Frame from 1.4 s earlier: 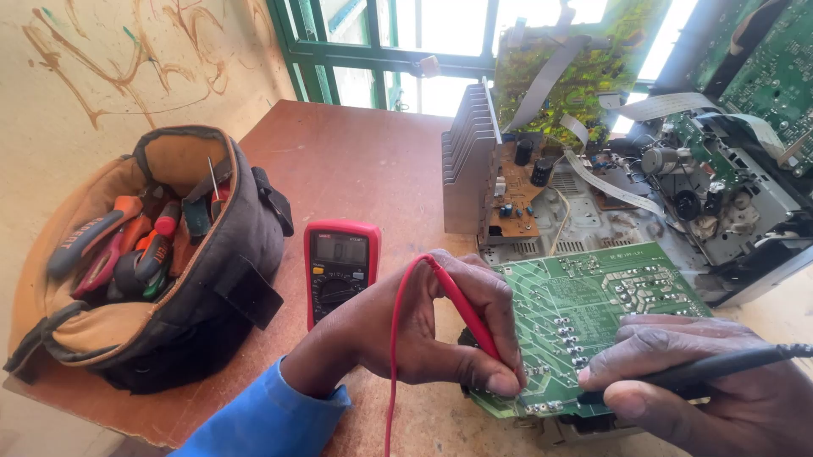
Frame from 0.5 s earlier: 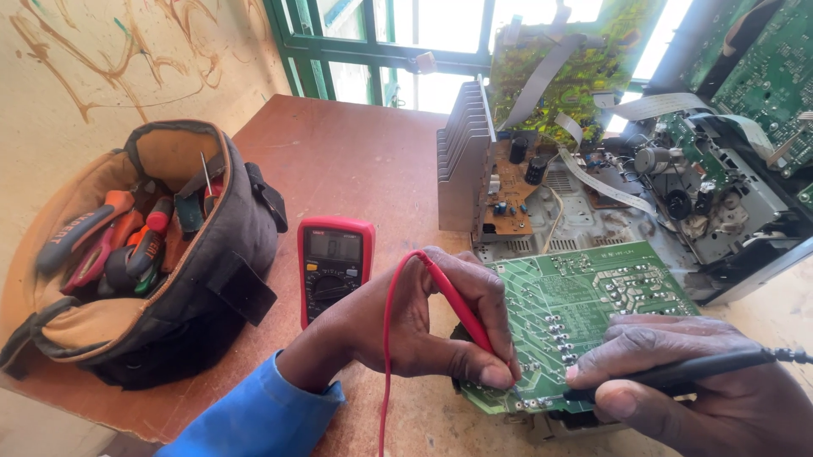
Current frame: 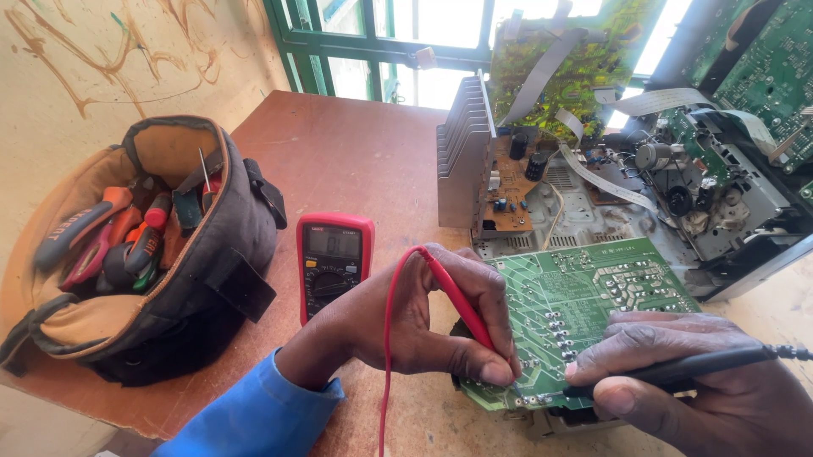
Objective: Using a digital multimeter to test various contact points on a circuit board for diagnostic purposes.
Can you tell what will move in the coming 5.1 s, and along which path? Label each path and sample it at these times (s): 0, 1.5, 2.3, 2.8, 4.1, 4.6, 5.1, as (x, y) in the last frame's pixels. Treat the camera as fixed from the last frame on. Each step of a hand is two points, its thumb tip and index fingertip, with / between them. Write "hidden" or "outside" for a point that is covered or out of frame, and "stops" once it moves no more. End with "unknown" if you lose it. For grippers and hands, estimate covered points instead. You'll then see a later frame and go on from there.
red multimeter probe: (460, 303) (468, 304) (467, 303) (469, 303) (470, 360) (444, 427) outside
black multimeter probe: (676, 371) (675, 370) (674, 371) (671, 371) (664, 367) (652, 351) (618, 301)
left hand: (512, 381)/(506, 363) (512, 385)/(507, 362) (512, 386)/(506, 363) (514, 383)/(509, 360) (541, 418)/(519, 397) (527, 429)/(509, 425) (521, 447)/(510, 443)
right hand: (601, 391)/(575, 376) (597, 395)/(572, 377) (600, 397)/(571, 376) (599, 394)/(572, 374) (595, 393)/(571, 383) (589, 377)/(568, 375) (573, 326)/(554, 339)

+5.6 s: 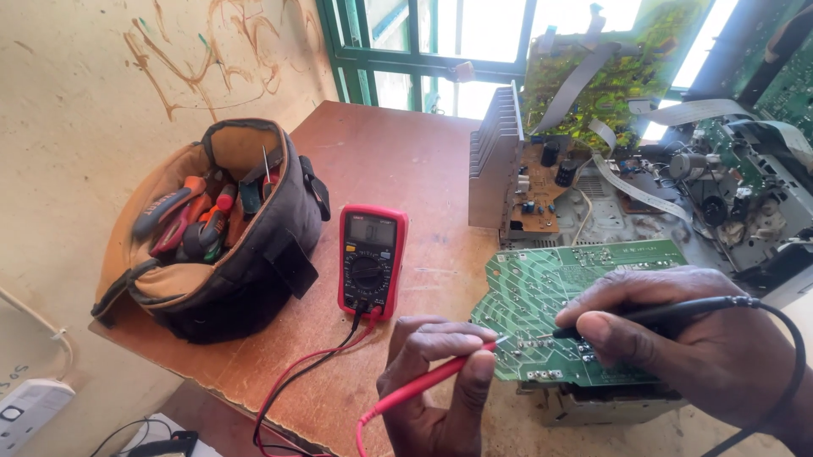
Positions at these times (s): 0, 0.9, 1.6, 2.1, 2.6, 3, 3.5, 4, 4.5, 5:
red multimeter probe: (432, 378) (449, 395) (453, 391) (453, 391) (454, 394) (454, 395) (448, 383) (460, 285) stops
black multimeter probe: (645, 316) (614, 270) (601, 277) (601, 277) (605, 278) stops
left hand: (488, 351)/(484, 352) (510, 363)/(503, 364) (510, 362)/(501, 364) (508, 363)/(502, 364) (511, 366)/(504, 369) (512, 365)/(504, 368) (507, 358)/(505, 356) (509, 269)/(505, 257) (501, 269)/(497, 259) (502, 270)/(501, 261)
right hand: (586, 325)/(561, 328) (586, 278)/(561, 256) (576, 281)/(545, 259) (578, 283)/(547, 261) (580, 285)/(547, 263) (583, 284)/(551, 259) (583, 283)/(553, 261) stops

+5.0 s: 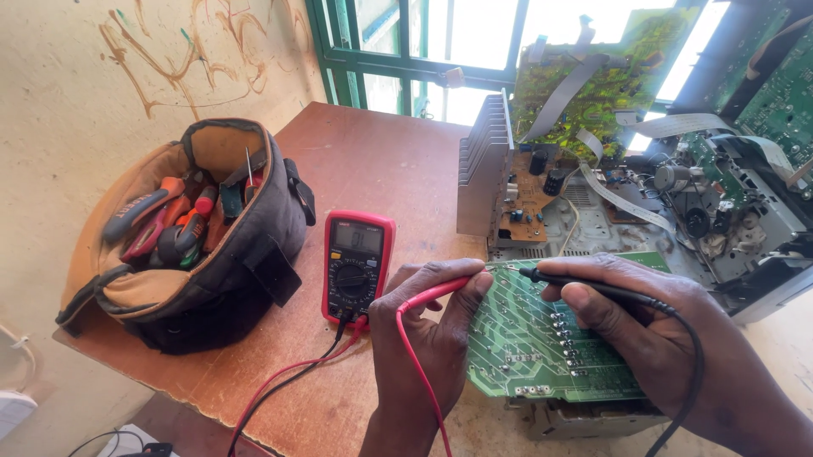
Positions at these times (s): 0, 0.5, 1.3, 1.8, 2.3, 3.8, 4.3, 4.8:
red multimeter probe: (442, 289) (444, 288) (423, 396) (427, 386) (428, 392) (428, 401) stops
black multimeter probe: (593, 287) (593, 287) (609, 282) (607, 280) (594, 283) (582, 286) (628, 294) (622, 302)
left hand: (487, 278)/(486, 268) (488, 280)/(487, 269) (492, 390)/(490, 381) (491, 374)/(487, 367) (491, 375)/(490, 369) (491, 381)/(490, 373) (497, 385)/(493, 369) (500, 383)/(495, 372)
right hand: (571, 295)/(536, 273) (569, 293)/(534, 273) (592, 276)/(554, 288) (587, 277)/(551, 278) (572, 289)/(542, 270) (565, 297)/(530, 275) (612, 282)/(573, 314) (602, 290)/(573, 330)

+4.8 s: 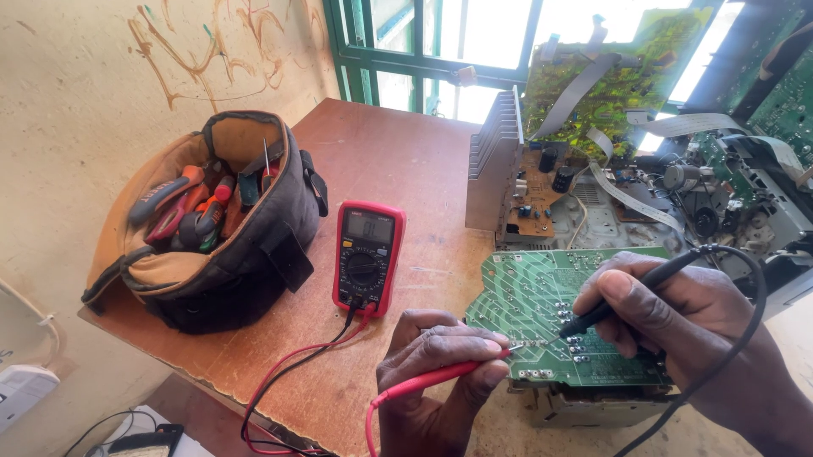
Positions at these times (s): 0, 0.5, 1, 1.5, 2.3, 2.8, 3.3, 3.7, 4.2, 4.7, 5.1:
red multimeter probe: (438, 376) (441, 377) (430, 374) (439, 382) (436, 384) (438, 386) (437, 388) (431, 386) (432, 384) (433, 398) (479, 366)
black multimeter probe: (628, 293) (624, 292) (628, 301) (624, 308) (627, 310) (626, 312) (622, 316) (619, 317) (628, 311) (660, 278) (741, 295)
left hand: (505, 362)/(501, 353) (505, 363)/(505, 351) (483, 375)/(486, 364) (498, 382)/(496, 376) (495, 384)/(489, 376) (499, 383)/(495, 379) (500, 387)/(497, 381) (491, 386)/(489, 379) (494, 383)/(487, 377) (501, 389)/(496, 379) (544, 358)/(535, 337)
right hand: (608, 281)/(579, 321) (607, 279)/(574, 313) (612, 287)/(581, 326) (606, 297)/(580, 340) (605, 301)/(577, 342) (597, 310)/(579, 344) (596, 314)/(570, 346) (592, 316)/(568, 350) (608, 302)/(582, 346) (654, 258)/(608, 298) (687, 296)/(671, 275)

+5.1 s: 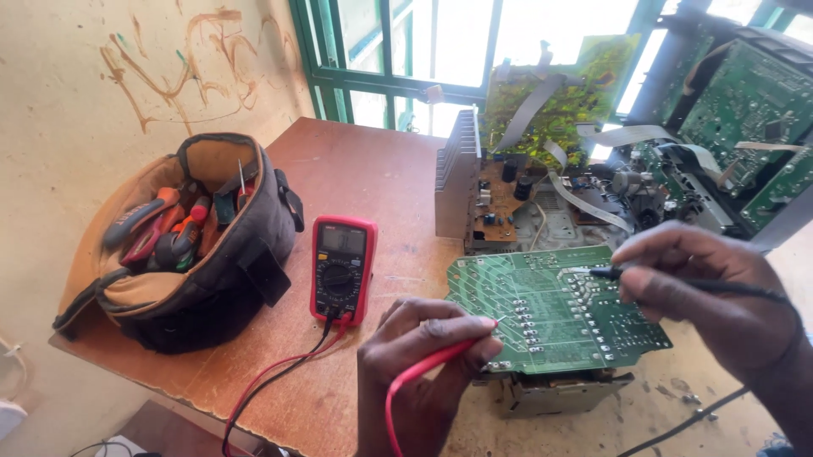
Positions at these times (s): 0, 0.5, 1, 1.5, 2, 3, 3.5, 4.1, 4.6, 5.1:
red multimeter probe: (445, 354) (457, 309) (457, 314) (563, 391) (564, 391) (563, 388) (573, 357) (601, 324) (604, 333) (604, 334)
black multimeter probe: (673, 281) (636, 338) (634, 341) (654, 257) (657, 255) (655, 258) (699, 246) (693, 249) (689, 251) (695, 248)
left hand: (501, 343)/(493, 325) (506, 312)/(508, 300) (505, 315)/(510, 303) (621, 399)/(615, 371) (622, 391)/(616, 377) (621, 382)/(613, 371) (628, 359)/(622, 338) (638, 328)/(628, 302) (640, 335)/(637, 305) (642, 338)/(638, 309)
right hand: (630, 285)/(616, 266) (584, 352)/(573, 343) (581, 350)/(578, 348) (628, 260)/(606, 258) (630, 255)/(606, 259) (625, 255)/(603, 271) (676, 233)/(656, 262) (667, 233)/(651, 269) (662, 238)/(649, 267) (662, 239)/(649, 270)

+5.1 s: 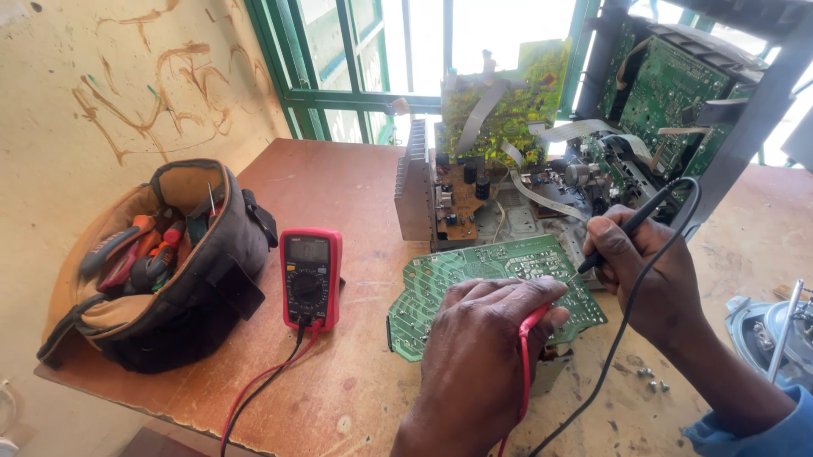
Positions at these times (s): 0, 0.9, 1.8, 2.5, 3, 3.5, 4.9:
red multimeter probe: (537, 315) (400, 297) (421, 257) (418, 259) (418, 259) (418, 260) (413, 253)
black multimeter probe: (625, 230) (571, 253) (544, 274) (545, 274) (544, 273) (545, 274) (552, 265)
left hand: (568, 314)/(566, 289) (422, 292)/(434, 274) (446, 259)/(460, 250) (443, 259)/(458, 250) (443, 260)/(458, 251) (444, 262)/(459, 253) (437, 259)/(454, 251)
right hand: (595, 224)/(589, 254) (557, 254)/(530, 238) (529, 277)/(506, 257) (527, 274)/(505, 259) (528, 273)/(506, 258) (530, 273)/(506, 258) (542, 267)/(519, 244)

